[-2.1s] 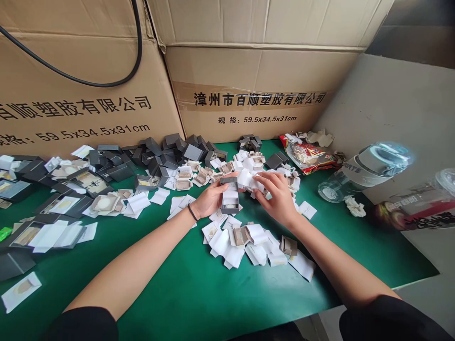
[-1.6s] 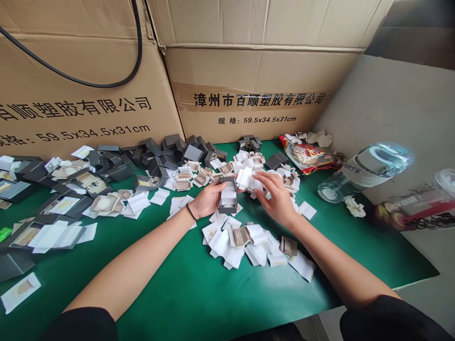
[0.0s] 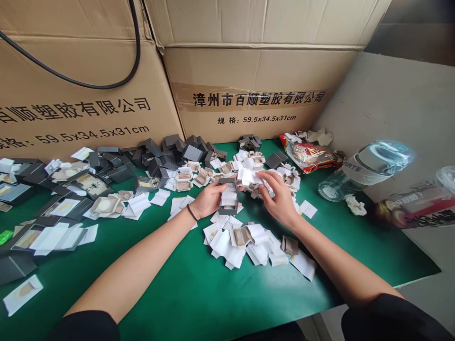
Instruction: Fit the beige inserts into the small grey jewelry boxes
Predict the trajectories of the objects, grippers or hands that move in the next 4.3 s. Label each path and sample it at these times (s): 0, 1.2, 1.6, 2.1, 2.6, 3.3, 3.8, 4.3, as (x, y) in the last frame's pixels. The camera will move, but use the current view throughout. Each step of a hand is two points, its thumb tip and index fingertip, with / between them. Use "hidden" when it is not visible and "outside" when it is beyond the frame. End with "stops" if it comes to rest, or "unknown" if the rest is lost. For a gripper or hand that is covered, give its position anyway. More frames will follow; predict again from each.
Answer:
small grey jewelry box: (228, 196) (222, 197) (222, 193) (224, 195) (224, 198) (224, 200) (223, 203) (219, 203)
white and beige insert: (248, 177) (253, 181) (259, 177) (253, 179) (255, 178) (259, 178) (263, 178) (248, 186)
left hand: (227, 184)/(237, 176) (225, 184)/(238, 174) (224, 182)/(236, 183) (226, 184)/(237, 182) (225, 185)/(238, 184) (227, 188)/(240, 187) (227, 190)/(240, 191) (222, 189)/(236, 190)
right hand: (262, 185)/(256, 176) (261, 182)/(253, 182) (265, 177)/(257, 179) (262, 181)/(255, 181) (264, 179)/(256, 181) (267, 177)/(261, 181) (272, 175)/(267, 178) (258, 187)/(254, 185)

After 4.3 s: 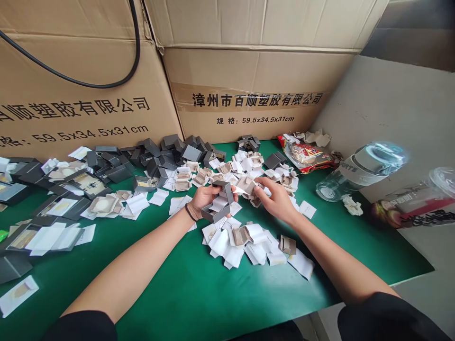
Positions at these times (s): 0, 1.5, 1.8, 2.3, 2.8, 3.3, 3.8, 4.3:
left hand: (221, 189)/(235, 190) (228, 189)/(243, 186) (230, 192)/(246, 190) (230, 194)/(245, 194) (219, 185)/(234, 185) (224, 189)/(239, 189) (223, 188)/(239, 188) (227, 190)/(239, 190)
right hand: (257, 188)/(253, 185) (258, 191)/(251, 189) (257, 195)/(247, 191) (257, 195)/(246, 191) (252, 196)/(247, 177) (249, 196)/(248, 181) (249, 196)/(247, 181) (250, 198)/(244, 182)

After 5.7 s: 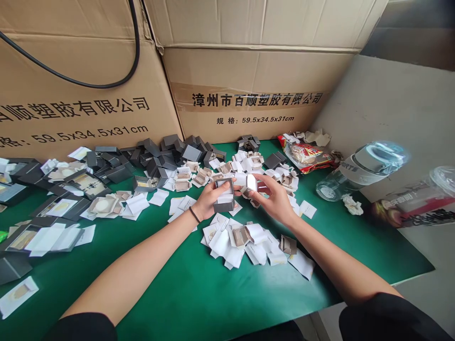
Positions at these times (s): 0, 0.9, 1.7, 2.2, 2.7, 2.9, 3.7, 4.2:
white and beige insert: (246, 183) (245, 184) (243, 192) (241, 196) (240, 197) (240, 197) (234, 194) (230, 193)
left hand: (231, 183)/(235, 181) (236, 190)/(236, 190) (238, 199)/(237, 192) (238, 202)/(237, 192) (238, 200)/(234, 192) (238, 200)/(233, 192) (230, 188)/(227, 191) (225, 183)/(224, 191)
right hand: (251, 192)/(251, 177) (250, 195)/(250, 177) (243, 205)/(243, 186) (241, 209)/(239, 188) (242, 208)/(238, 190) (241, 210)/(238, 191) (241, 207)/(236, 201) (241, 210)/(233, 200)

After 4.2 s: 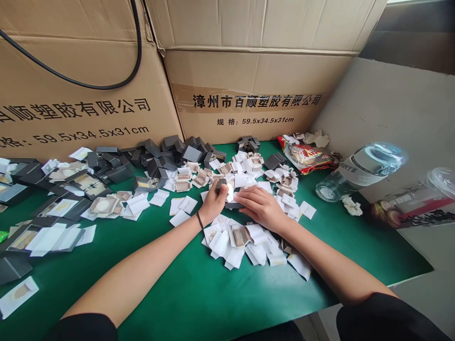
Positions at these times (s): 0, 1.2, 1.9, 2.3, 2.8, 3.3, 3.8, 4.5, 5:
left hand: (225, 184)/(224, 192) (241, 202)/(236, 194) (239, 198)/(233, 193) (241, 200)/(236, 197) stops
right hand: (241, 211)/(234, 200) (236, 211)/(235, 195) (238, 208)/(234, 197) (240, 210)/(238, 208) (239, 212)/(236, 203) (237, 213)/(235, 204) (237, 211)/(237, 206) (238, 211)/(234, 209) (236, 215)/(231, 211)

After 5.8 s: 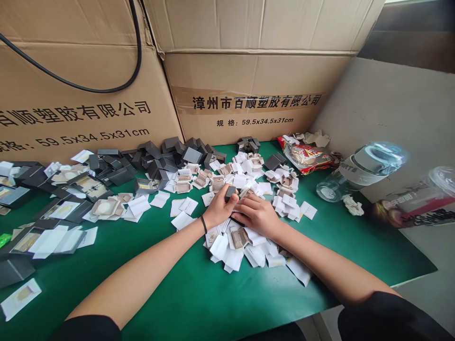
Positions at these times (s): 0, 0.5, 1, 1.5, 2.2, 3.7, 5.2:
small grey jewelry box: (231, 193) (232, 194) (237, 213) (239, 205) (237, 193) (242, 196) (251, 195)
left hand: (237, 194)/(236, 196) (239, 198)/(235, 197) (248, 239)/(244, 205) (250, 217)/(250, 191) (240, 196)/(235, 182) (244, 206)/(239, 186) (245, 209)/(253, 190)
right hand: (234, 216)/(234, 213) (236, 216)/(235, 215) (243, 203)/(237, 195) (249, 196)/(244, 196) (241, 212)/(238, 198) (239, 205)/(239, 204) (255, 192)/(249, 193)

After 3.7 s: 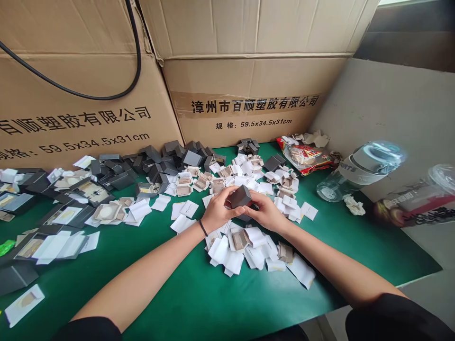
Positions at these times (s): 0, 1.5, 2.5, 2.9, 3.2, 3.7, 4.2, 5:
small grey jewelry box: (240, 199) (249, 197) (197, 178) stops
small grey jewelry box: hidden hidden hidden hidden (168, 169) (166, 173) (165, 145) hidden
left hand: (244, 208)/(238, 188) (246, 211)/(252, 192) (180, 163)/(171, 153) (175, 177)/(174, 167) (176, 175)/(168, 164) (173, 180)/(165, 166) (171, 147)/(161, 134) unknown
right hand: (239, 207)/(239, 206) (255, 193)/(249, 195) (244, 200)/(240, 195) (244, 201)/(239, 195) (244, 201)/(239, 194) (244, 201)/(239, 195) (244, 201)/(239, 195) (266, 181)/(265, 177)

